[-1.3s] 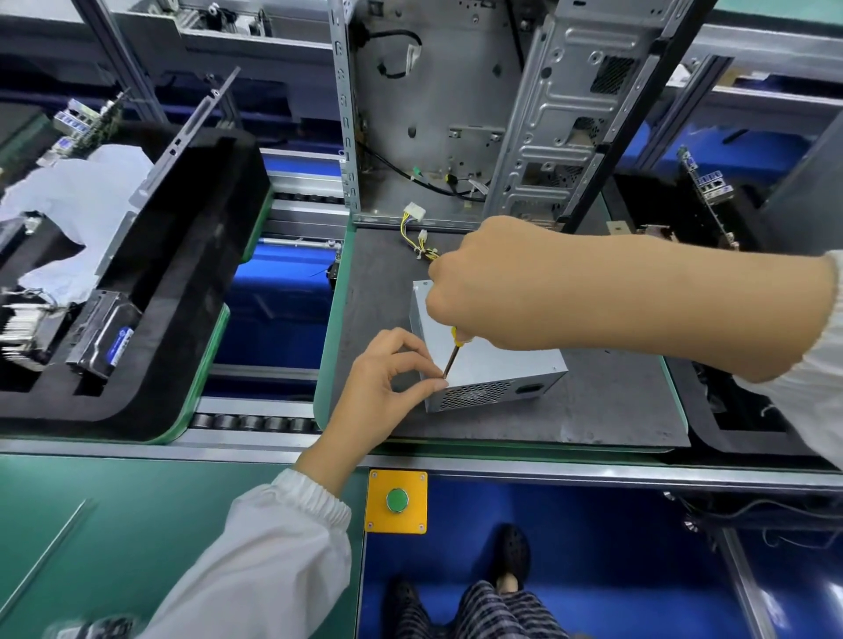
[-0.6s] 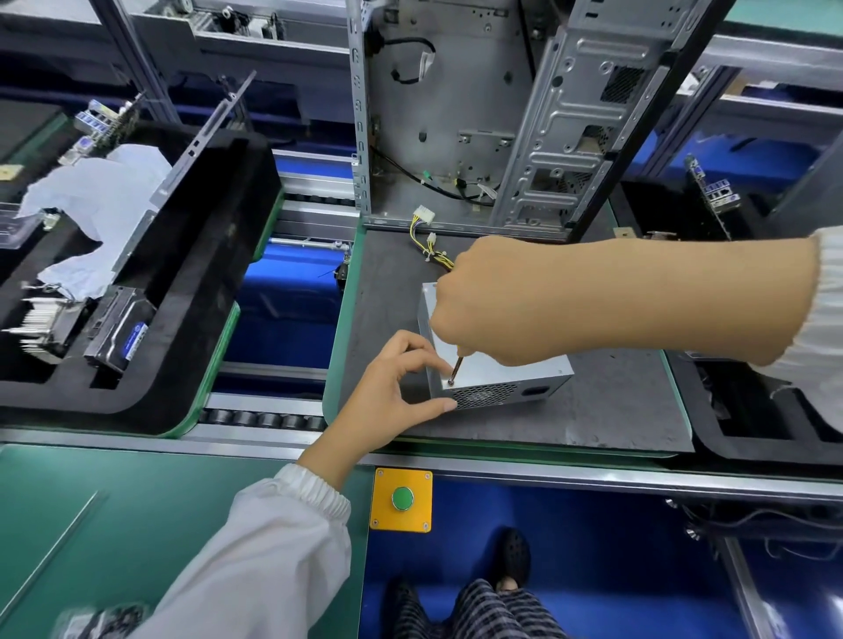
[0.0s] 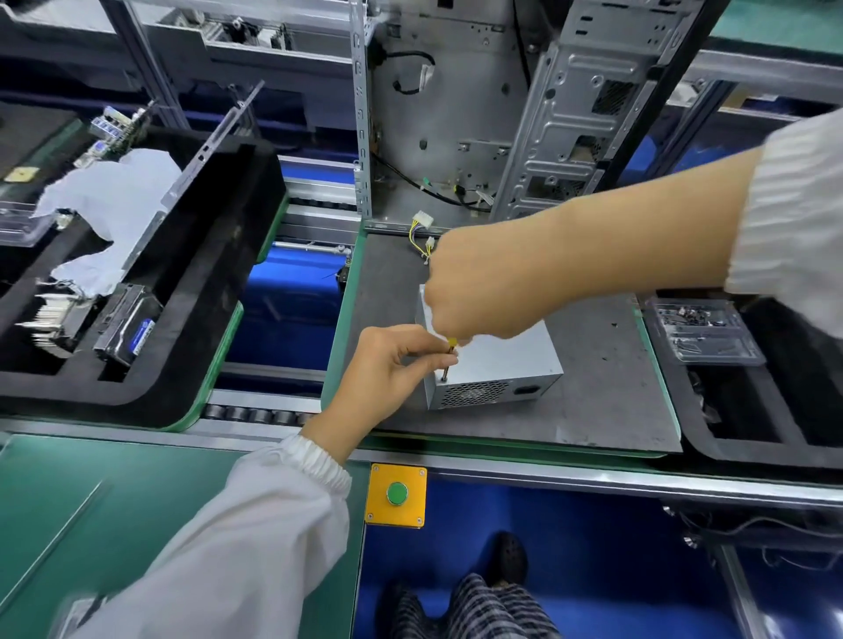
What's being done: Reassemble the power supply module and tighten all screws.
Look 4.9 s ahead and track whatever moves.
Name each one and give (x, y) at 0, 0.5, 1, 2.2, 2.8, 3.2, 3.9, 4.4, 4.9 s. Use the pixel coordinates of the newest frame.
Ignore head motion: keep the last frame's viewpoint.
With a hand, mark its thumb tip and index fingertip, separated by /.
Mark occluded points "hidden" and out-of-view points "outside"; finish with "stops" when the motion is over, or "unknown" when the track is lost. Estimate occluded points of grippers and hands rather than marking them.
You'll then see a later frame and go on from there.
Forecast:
yellow and black screwdriver: (453, 340) (462, 333) (464, 324) (473, 341) (466, 350) (460, 339) (487, 340) (453, 343) (466, 351)
left hand: (450, 358)/(451, 350) (455, 356)/(457, 352) (460, 348)/(466, 342) (447, 382)/(462, 356) (450, 386)/(457, 372) (468, 356)/(459, 353) (457, 379)/(457, 375) (449, 382)/(453, 365) (445, 381)/(454, 371)
right hand: (464, 307)/(483, 298) (492, 282)/(488, 284) (469, 325)/(495, 305) (475, 332)/(514, 331) (488, 303)/(494, 302) (452, 329)/(491, 319) (465, 333)/(510, 341) (452, 326)/(478, 337) (481, 318)/(499, 315)

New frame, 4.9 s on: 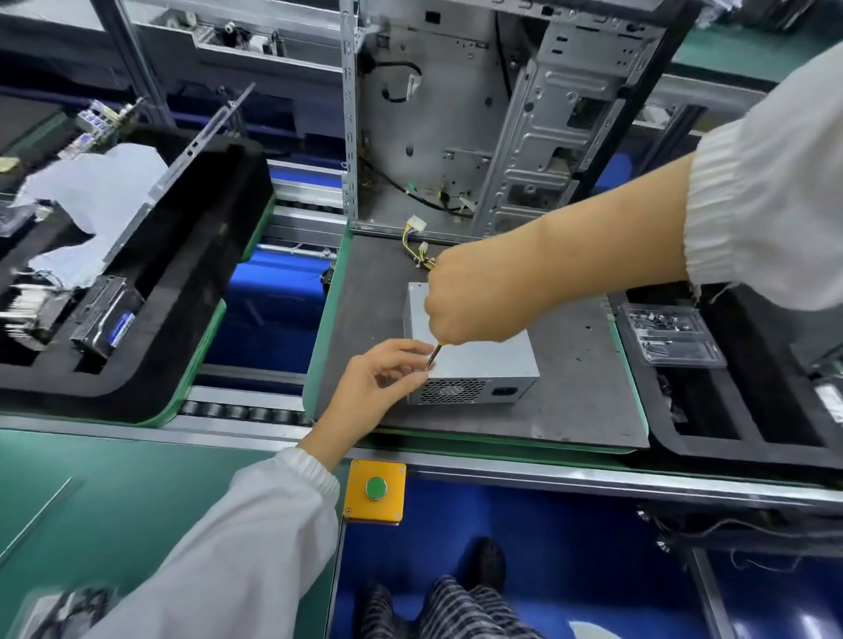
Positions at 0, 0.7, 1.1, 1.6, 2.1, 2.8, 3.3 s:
yellow and black screwdriver: (443, 337) (582, 354) (550, 345) (556, 344) (556, 344) (282, 451) (238, 537)
left hand: (425, 374)/(434, 365) (426, 362)/(440, 344) (430, 337)/(440, 317) (520, 282)/(523, 281) (510, 282)/(521, 276) (304, 435)/(322, 463) (254, 512)/(252, 551)
right hand: (459, 311)/(476, 306) (573, 363)/(588, 380) (537, 342)/(553, 343) (586, 319)/(592, 320) (625, 314)/(631, 317) (302, 483)/(316, 456) (380, 488)/(383, 477)

